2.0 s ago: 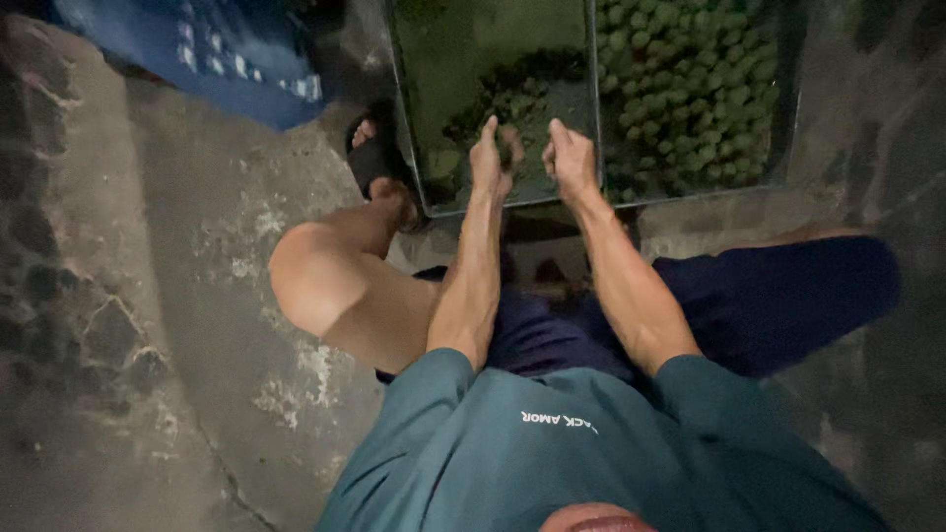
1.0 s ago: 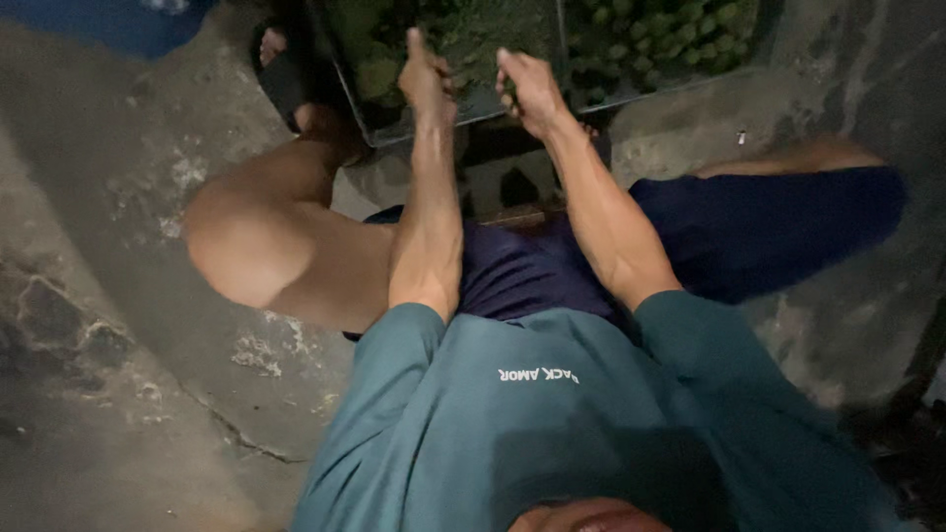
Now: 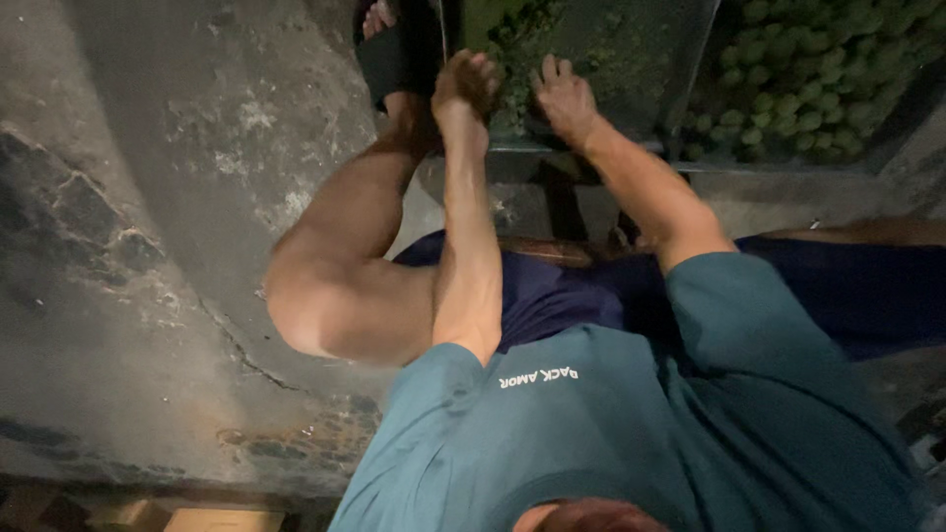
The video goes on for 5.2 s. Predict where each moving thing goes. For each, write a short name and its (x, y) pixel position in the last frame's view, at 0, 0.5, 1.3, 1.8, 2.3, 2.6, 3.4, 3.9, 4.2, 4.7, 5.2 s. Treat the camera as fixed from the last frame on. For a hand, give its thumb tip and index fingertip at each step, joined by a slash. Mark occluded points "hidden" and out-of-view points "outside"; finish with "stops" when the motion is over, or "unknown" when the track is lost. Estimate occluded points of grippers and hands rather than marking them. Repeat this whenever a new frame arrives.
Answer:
green dough ball: hidden hidden hidden hidden (532, 93) (552, 82) (541, 71) (572, 78) (564, 70) (550, 56) (545, 84)
green dough ball: hidden hidden (624, 44) (647, 46) (625, 66) (635, 54) (640, 76) hidden hidden hidden (631, 90)
left hand: (450, 66)/(470, 57) (546, 48)/(569, 61) (544, 62)/(562, 92) (566, 66)/(576, 78) (533, 41)/(535, 74) (550, 56)/(562, 65) (516, 40)/(545, 58) (560, 38)/(586, 62) (552, 40)/(556, 52) (574, 52)/(571, 56) (531, 37)/(544, 66)
right hand: (561, 97)/(543, 59) (561, 105)/(562, 67) (607, 36)/(628, 38) (630, 33)/(630, 61) (638, 40)/(625, 63) (655, 38)/(648, 45) (660, 32)/(635, 57) (593, 75)/(595, 55) (602, 69)/(600, 76) (632, 44)/(620, 73) (657, 47)/(634, 73)

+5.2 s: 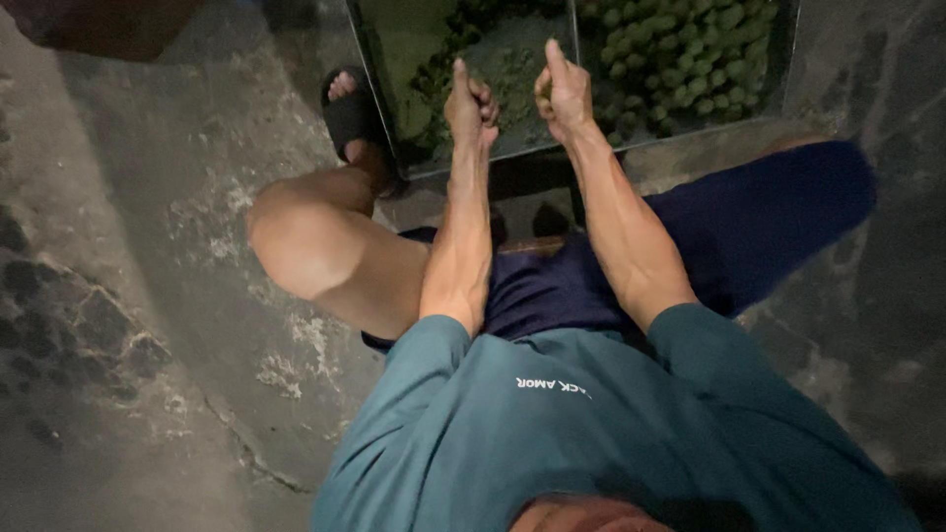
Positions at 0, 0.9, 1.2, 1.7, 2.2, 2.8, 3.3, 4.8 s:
green dough ball: (547, 92) (549, 80) (543, 106) (544, 103) (548, 93) (521, 109) hidden hidden
left hand: (458, 68)/(475, 90) (471, 74)/(484, 64) (454, 76)/(475, 95) (455, 74)/(475, 84) (452, 72)/(476, 81) (444, 80)/(457, 96) (572, 62)/(593, 42) (452, 129)/(444, 133)
right hand: (557, 53)/(546, 77) (560, 54)/(549, 62) (549, 63)/(545, 97) (553, 58)/(547, 90) (554, 54)/(544, 81) (530, 76)/(528, 106) (595, 78)/(595, 45) (509, 145)/(504, 140)

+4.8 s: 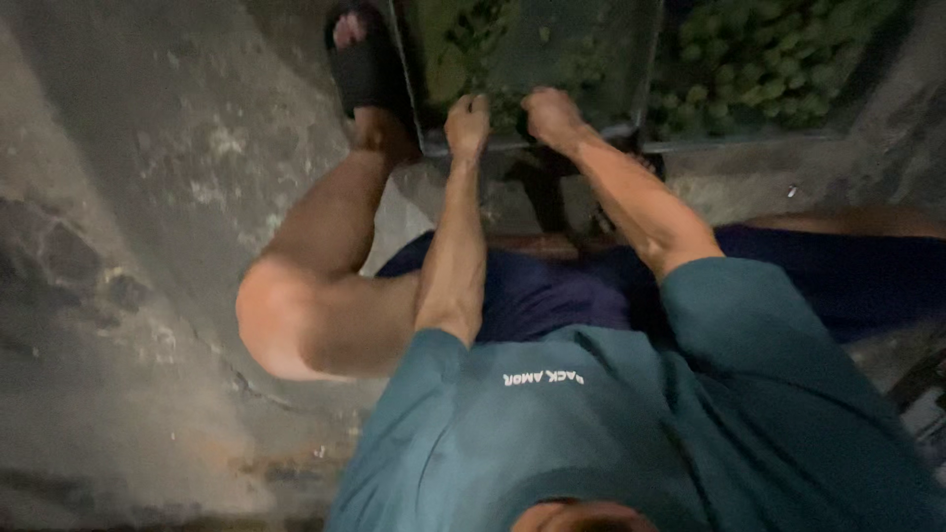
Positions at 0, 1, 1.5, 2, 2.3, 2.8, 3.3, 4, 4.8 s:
green dough ball: hidden hidden hidden hidden hidden hidden (527, 88) (533, 69) (515, 75)
green dough ball: hidden hidden hidden hidden hidden hidden hidden (585, 73) (611, 74)
left hand: (478, 91)/(466, 91) (522, 55)/(532, 80) (526, 57)/(529, 98) (522, 57)/(527, 79) (505, 50)/(515, 78) (509, 46)/(521, 59) (519, 49)/(531, 70) (513, 36)/(529, 47) (491, 41)/(515, 58)
right hand: (541, 109)/(535, 101) (537, 100)/(539, 85) (578, 59)/(584, 79) (547, 65)/(563, 80) (548, 59)/(557, 77) (535, 79)/(540, 79) (589, 35)/(589, 63) (601, 37)/(592, 46) (634, 31)/(607, 55)

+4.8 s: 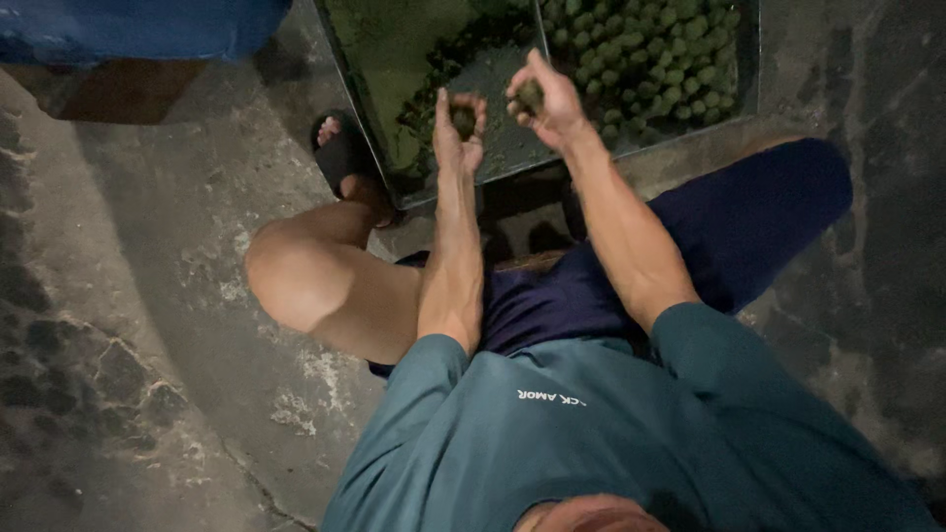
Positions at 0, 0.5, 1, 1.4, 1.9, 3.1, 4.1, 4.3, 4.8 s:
green dough ball: (463, 120) (460, 114) (464, 93) (486, 131) (472, 139) (468, 118) (455, 119) (485, 118) (477, 124)
green dough ball: (529, 96) (530, 89) (514, 85) hidden hidden hidden (538, 103) (530, 117) (529, 113)
left hand: (439, 97)/(460, 107) (443, 95)/(463, 99) (449, 75)/(466, 72) (462, 92)/(478, 118) (443, 97)/(464, 113) (436, 82)/(451, 104) (436, 84)/(455, 102) (467, 84)/(483, 99) (452, 84)/(465, 108)
right hand: (536, 61)/(522, 84) (530, 64)/(518, 82) (510, 60)/(505, 69) (501, 79)/(511, 110) (513, 74)/(516, 106) (517, 61)/(522, 100) (542, 64)/(536, 94) (521, 78)/(525, 105) (531, 69)/(536, 104)

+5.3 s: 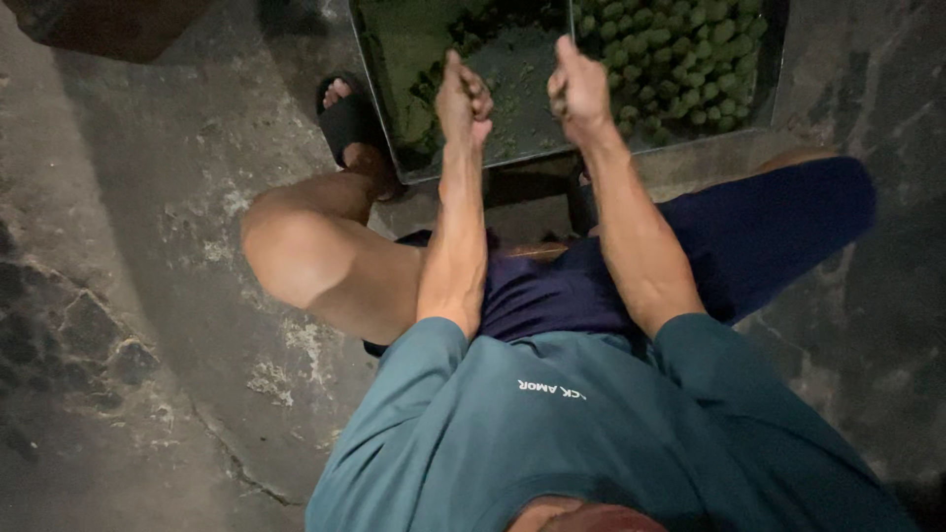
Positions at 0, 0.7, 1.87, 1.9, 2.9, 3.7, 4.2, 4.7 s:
green dough ball: (473, 98) (511, 109) hidden hidden hidden hidden hidden hidden
left hand: (451, 55)/(468, 71) (494, 74)/(514, 82) (360, 102)/(366, 90) (367, 103)/(374, 91) (498, 81)/(511, 106) (505, 84)/(494, 86) (500, 90)/(494, 105) (502, 92)/(507, 121)
right hand: (565, 45)/(556, 75) (568, 83)/(563, 97) (474, 133)/(461, 100) (482, 131)/(472, 95) (518, 121)/(526, 97) (523, 96)/(545, 83) (511, 97)/(524, 95) (521, 89)/(539, 98)

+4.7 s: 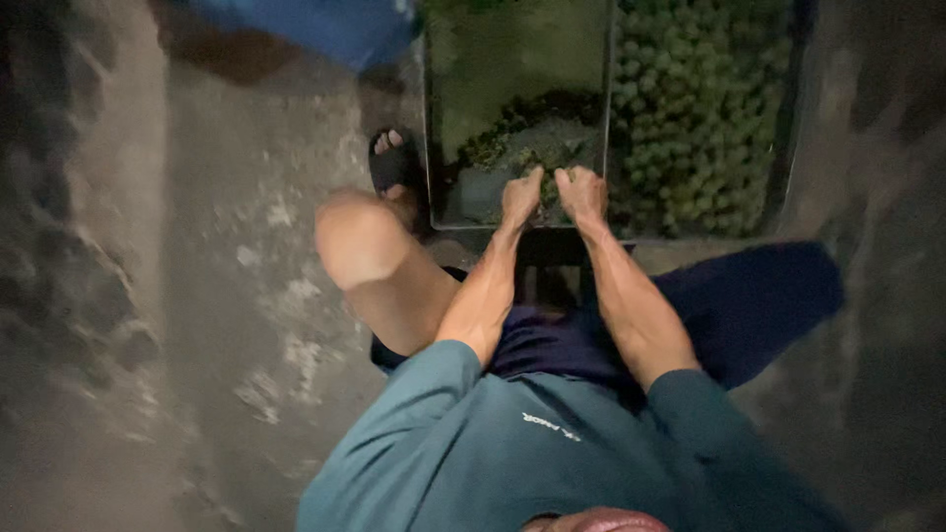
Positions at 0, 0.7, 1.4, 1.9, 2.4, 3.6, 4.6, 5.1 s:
green dough ball: hidden hidden (527, 191) (523, 197) (512, 200) (506, 204) (501, 198) hidden
green dough ball: hidden hidden (548, 183) (568, 197) (562, 197) (548, 197) (557, 201) hidden
left hand: (539, 172)/(537, 197) (525, 172)/(532, 196) (517, 168)/(534, 175) (511, 175)/(525, 192) (498, 164)/(504, 188) (493, 171)/(503, 193) (492, 170)/(505, 185) (545, 174)/(545, 160)
right hand: (557, 171)/(570, 182) (553, 170)/(556, 187) (555, 166)/(555, 166) (574, 167)/(569, 193) (579, 158)/(573, 189) (560, 159)/(557, 188) (567, 173)/(560, 197) (606, 186)/(609, 177)

